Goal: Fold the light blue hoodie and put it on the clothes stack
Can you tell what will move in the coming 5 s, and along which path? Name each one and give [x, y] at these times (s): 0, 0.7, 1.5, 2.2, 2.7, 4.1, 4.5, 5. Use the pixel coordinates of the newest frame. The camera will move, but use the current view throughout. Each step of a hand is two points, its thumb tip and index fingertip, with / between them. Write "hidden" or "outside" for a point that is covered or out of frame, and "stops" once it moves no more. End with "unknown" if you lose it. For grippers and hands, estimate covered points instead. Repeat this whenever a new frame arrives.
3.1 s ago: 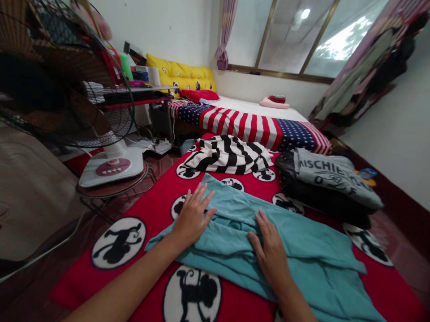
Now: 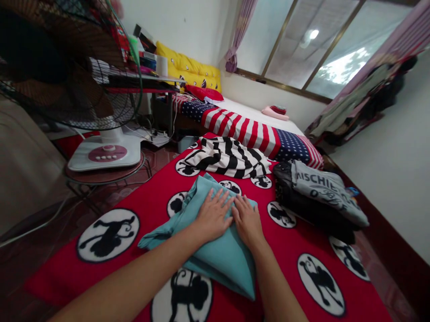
light blue hoodie: [212, 240] [212, 240] [212, 230] [242, 228] [242, 214] [242, 231] stops
left hand: [236, 217]/[238, 198] [216, 209]/[217, 192] [199, 207]/[193, 198] [237, 280]/[225, 231] [186, 226]/[178, 200] [242, 211]/[246, 197] stops
right hand: [236, 205]/[233, 195] [232, 208]/[235, 196] [235, 239]/[231, 227] [236, 231]/[232, 229] [275, 215]/[262, 209] [272, 203]/[276, 197] [273, 200]/[275, 204] [274, 202]/[279, 207]

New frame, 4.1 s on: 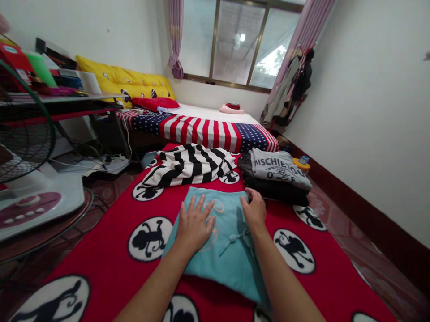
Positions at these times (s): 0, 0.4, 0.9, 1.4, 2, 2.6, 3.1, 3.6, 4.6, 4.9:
light blue hoodie: [218, 237] [220, 238] [220, 237] [220, 237] [221, 239] [219, 244] [252, 199] [278, 166] stops
left hand: [213, 217]/[214, 201] [213, 217]/[214, 201] [213, 217]/[214, 201] [213, 217]/[214, 201] [213, 217]/[213, 201] [184, 199]/[189, 194] [191, 203]/[193, 200] [193, 205]/[195, 202] [195, 208]/[199, 207] [195, 207]/[199, 207]
right hand: [240, 197]/[242, 190] [240, 194]/[243, 196] [242, 195]/[248, 197] [253, 189]/[254, 198] [248, 207]/[251, 218] [243, 232]/[241, 222] unknown

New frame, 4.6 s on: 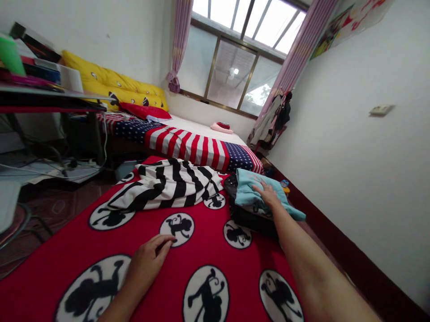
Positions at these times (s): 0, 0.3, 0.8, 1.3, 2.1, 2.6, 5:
black and white striped garment: [171, 185] [171, 185] [171, 185] [171, 185] [182, 183] [194, 238] [162, 268]
left hand: [171, 241]/[176, 239] [170, 241]/[176, 239] [167, 244]/[175, 241] [170, 245]/[176, 244] [144, 202]/[137, 198] outside/[210, 321] [120, 268]/[119, 239]

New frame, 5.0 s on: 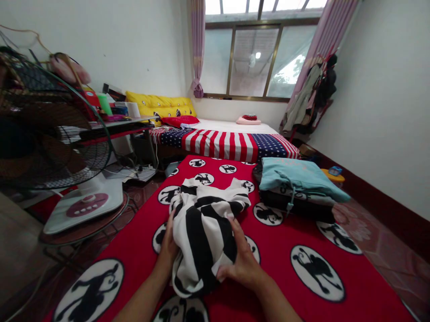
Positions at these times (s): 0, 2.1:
right hand: [214, 272]/[227, 219] [214, 259]/[219, 219]

